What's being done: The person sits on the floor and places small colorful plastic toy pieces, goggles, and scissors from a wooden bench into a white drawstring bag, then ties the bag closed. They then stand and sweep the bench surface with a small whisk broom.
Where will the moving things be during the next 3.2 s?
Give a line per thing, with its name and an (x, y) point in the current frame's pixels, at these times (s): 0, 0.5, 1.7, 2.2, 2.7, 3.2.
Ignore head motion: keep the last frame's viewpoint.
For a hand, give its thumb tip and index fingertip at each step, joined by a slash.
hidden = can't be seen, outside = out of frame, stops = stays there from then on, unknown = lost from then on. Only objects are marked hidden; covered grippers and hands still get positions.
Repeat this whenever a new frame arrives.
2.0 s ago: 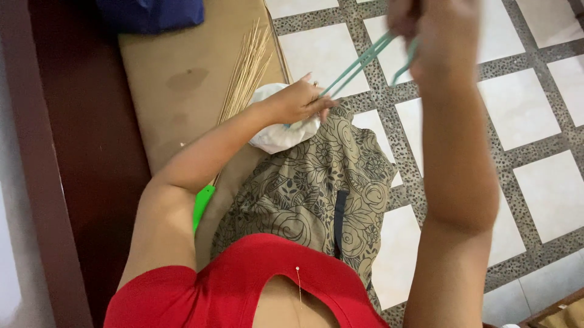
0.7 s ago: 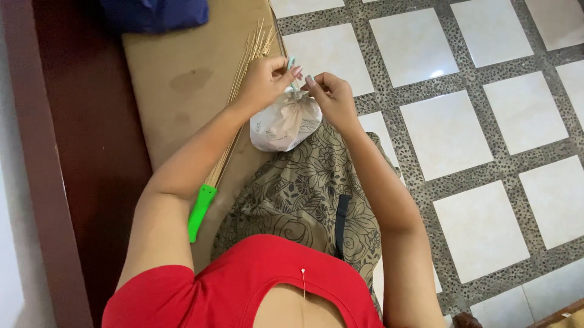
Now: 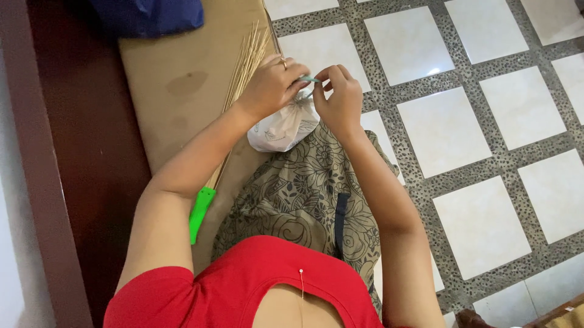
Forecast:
left hand: (306, 83)/(307, 69) (309, 78)/(302, 81) (249, 46)/(253, 62) (271, 49)/(278, 65) (253, 48)/(258, 62) (312, 127)/(306, 95)
right hand: (317, 83)/(321, 79) (311, 99)/(307, 82) (341, 115)/(340, 132) (356, 108)/(355, 129) (362, 130)/(358, 155) (382, 112)/(371, 127)

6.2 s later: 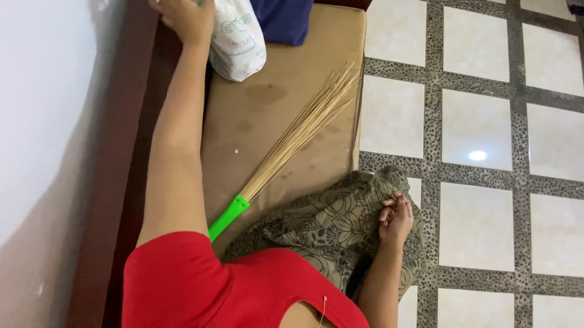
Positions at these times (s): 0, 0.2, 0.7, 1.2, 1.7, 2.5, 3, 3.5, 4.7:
whisk broom with green handle: (278, 159) (278, 159) (296, 163) (458, 137) (391, 73) (419, 47) (383, 246) (374, 196) outside
left hand: outside (251, 92)/(226, 79) (299, 162)/(293, 157) (428, 127)/(423, 109) (345, 163)/(328, 127) (360, 162)/(335, 155) (342, 248)/(320, 249) outside outside
right hand: (404, 199)/(396, 194) (403, 200)/(395, 197) (394, 205)/(385, 204) (425, 191)/(436, 173) (421, 150)/(420, 142) (475, 141)/(475, 136) (418, 206)/(414, 209) (392, 188)/(391, 181) outside

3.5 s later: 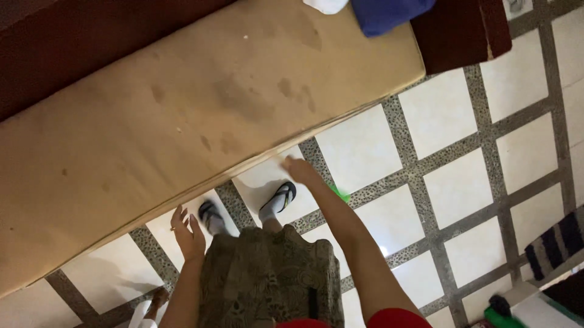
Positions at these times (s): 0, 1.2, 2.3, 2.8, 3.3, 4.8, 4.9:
whisk broom with green handle: (274, 153) (153, 175) outside (84, 275) (68, 290) (72, 251) (37, 191)
left hand: (193, 215)/(180, 205) (86, 319)/(73, 315) (47, 321)/(37, 325) (78, 315)/(72, 319) (71, 319)/(66, 322) (79, 320)/(72, 322) (75, 321)/(68, 322)
right hand: (288, 163)/(294, 162) (183, 211)/(189, 206) (65, 193)/(70, 184) (93, 234)/(96, 223) (83, 259)/(86, 246) (102, 225)/(108, 212) (100, 212)/(111, 202)

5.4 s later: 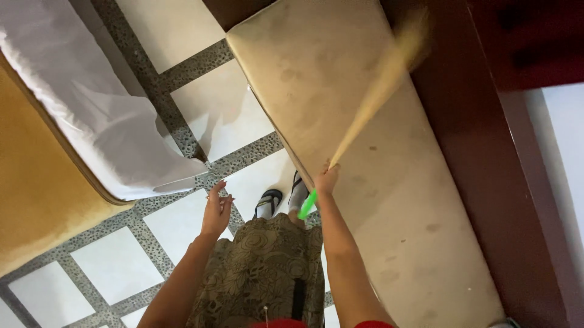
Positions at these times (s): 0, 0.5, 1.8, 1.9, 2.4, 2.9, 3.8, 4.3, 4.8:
whisk broom with green handle: (363, 117) (340, 103) (378, 302) (396, 264) (370, 324) (403, 222) outside outside (374, 252)
left hand: (230, 197)/(223, 182) (235, 191)/(227, 178) (301, 204)/(304, 187) (317, 211)/(321, 195) (388, 239)/(398, 225) (424, 257)/(432, 245) (417, 269)/(425, 259) (419, 277)/(428, 267) (411, 275)/(419, 264)
right hand: (316, 163)/(323, 163) (309, 153)/(312, 148) (350, 271)/(337, 264) (349, 268)/(341, 261) (345, 294)/(346, 296) (374, 268)/(368, 267) outside outside (349, 283)/(349, 283)

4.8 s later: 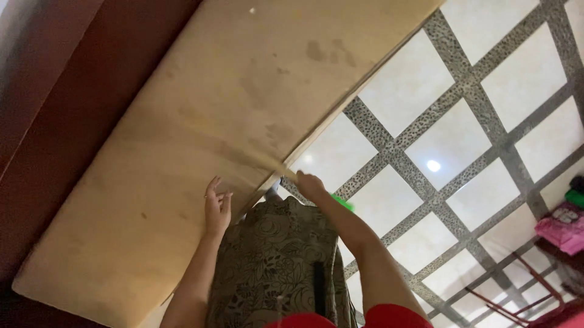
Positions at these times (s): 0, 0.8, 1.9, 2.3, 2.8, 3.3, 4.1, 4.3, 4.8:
whisk broom with green handle: (257, 157) (241, 139) (211, 199) (285, 138) (149, 271) (226, 206) (175, 290) (182, 228) (250, 208)
left hand: (228, 192)/(217, 177) (187, 237)/(172, 227) (166, 309)/(144, 312) (193, 315)/(178, 313) (168, 308)/(178, 299) (118, 323)/(134, 298) outside outside outside
right hand: (297, 177)/(301, 172) (288, 177)/(293, 177) (264, 226)/(266, 222) (278, 182)/(286, 187) (202, 296)/(203, 289) (242, 242)/(248, 240) (201, 286)/(200, 275) (213, 267)/(216, 262) (263, 235)/(261, 233)

